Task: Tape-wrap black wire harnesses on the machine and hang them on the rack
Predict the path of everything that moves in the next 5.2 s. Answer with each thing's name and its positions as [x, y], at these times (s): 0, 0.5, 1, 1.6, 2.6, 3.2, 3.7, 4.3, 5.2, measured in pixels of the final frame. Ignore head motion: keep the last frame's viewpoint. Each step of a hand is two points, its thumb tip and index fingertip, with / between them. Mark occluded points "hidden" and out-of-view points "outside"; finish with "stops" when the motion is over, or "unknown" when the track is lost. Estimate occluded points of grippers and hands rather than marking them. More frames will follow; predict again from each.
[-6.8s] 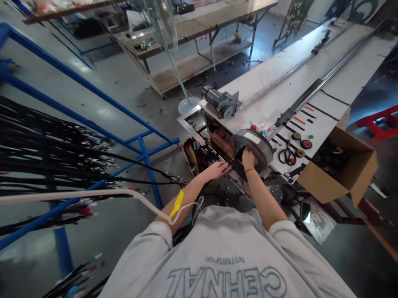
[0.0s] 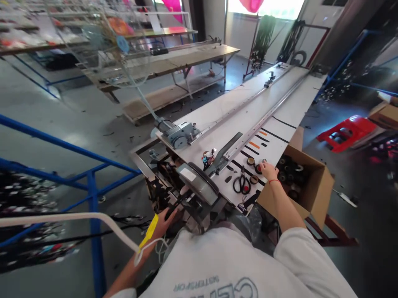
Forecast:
black wire harness with colored connectors: [182, 201] [182, 198] [183, 195] [184, 199] [184, 196] [181, 207] [187, 199] [183, 205] [189, 198]
right hand: [260, 164]/[258, 166] [255, 176]/[254, 171] [234, 185]/[248, 182] [248, 185]/[262, 192] [251, 184]/[262, 192] [250, 185]/[261, 191] [250, 185]/[261, 191] [250, 185]/[261, 191] [254, 185]/[260, 192]

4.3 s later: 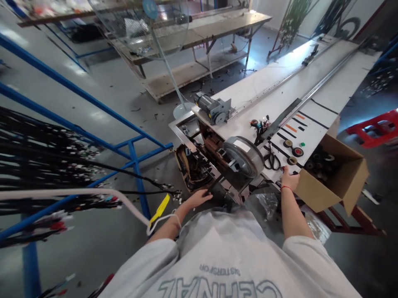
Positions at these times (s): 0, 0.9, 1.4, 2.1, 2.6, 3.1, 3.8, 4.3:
black wire harness with colored connectors: [223, 176] [231, 170] [229, 168] [226, 173] [226, 168] [262, 142] [265, 139] [270, 133]
left hand: [213, 197]/[209, 199] [222, 181]/[221, 188] [204, 196]/[202, 200] [220, 199]/[213, 199] [200, 204]/[194, 208] [207, 193]/[204, 200] [222, 172]/[223, 178] [236, 170]/[231, 169]
right hand: [285, 167]/[294, 174] [290, 167]/[293, 174] [286, 168]/[293, 174] [290, 167]/[294, 174] [285, 167]/[293, 174] [286, 168]/[293, 174] [279, 153]/[287, 148] [246, 138]/[248, 139]

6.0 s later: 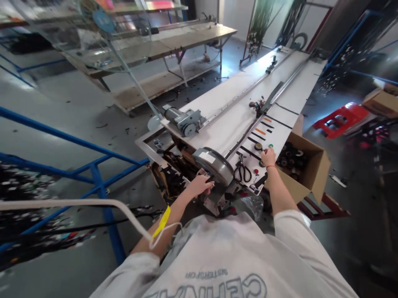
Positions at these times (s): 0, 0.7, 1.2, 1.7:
left hand: [214, 182]/[210, 189] [197, 205]/[191, 209] [195, 198]/[196, 200] [195, 180]/[196, 186]
right hand: [262, 154]/[264, 151] [268, 152]/[270, 148] [267, 151]/[270, 148] [201, 187]/[202, 179]

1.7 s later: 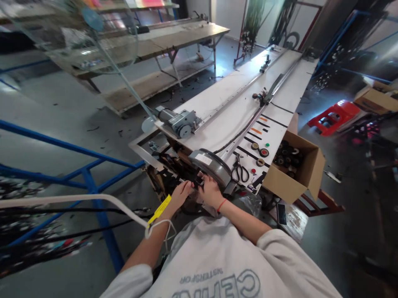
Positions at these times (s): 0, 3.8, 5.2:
black wire harness with colored connectors: [235, 138] [231, 133] [239, 131]
left hand: [193, 182]/[194, 188] [195, 189]/[195, 191] [196, 192]/[194, 195]

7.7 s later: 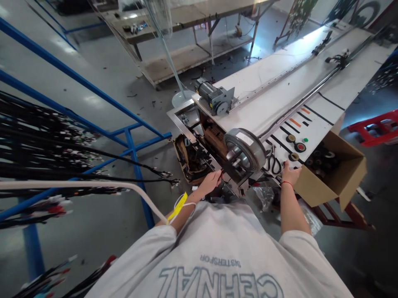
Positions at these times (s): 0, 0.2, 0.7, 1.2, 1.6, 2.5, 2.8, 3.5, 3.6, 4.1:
black wire harness with colored connectors: [286, 114] [287, 113] [288, 114] [288, 112] [286, 110] [298, 101] [300, 98] stops
black-handled scissors: [273, 161] [273, 161] [273, 161] [273, 161] [273, 161] [273, 159] [272, 158] [263, 189] [279, 182] [274, 164]
left hand: [222, 169]/[223, 179] [227, 165]/[228, 174] [229, 162]/[226, 172] [218, 175]/[214, 179] [227, 164]/[225, 173] [235, 156]/[235, 161] [237, 159]/[232, 158] [222, 150]/[218, 151] [220, 153]/[218, 152] [214, 161]/[223, 147]
right hand: [286, 161]/[297, 167] [286, 161]/[298, 166] [286, 161]/[298, 167] [286, 161]/[299, 167] [287, 161]/[299, 167] [235, 122]/[238, 132] [267, 158]/[270, 158] [258, 170]/[256, 188] [274, 170]/[271, 185] [242, 164]/[240, 169]

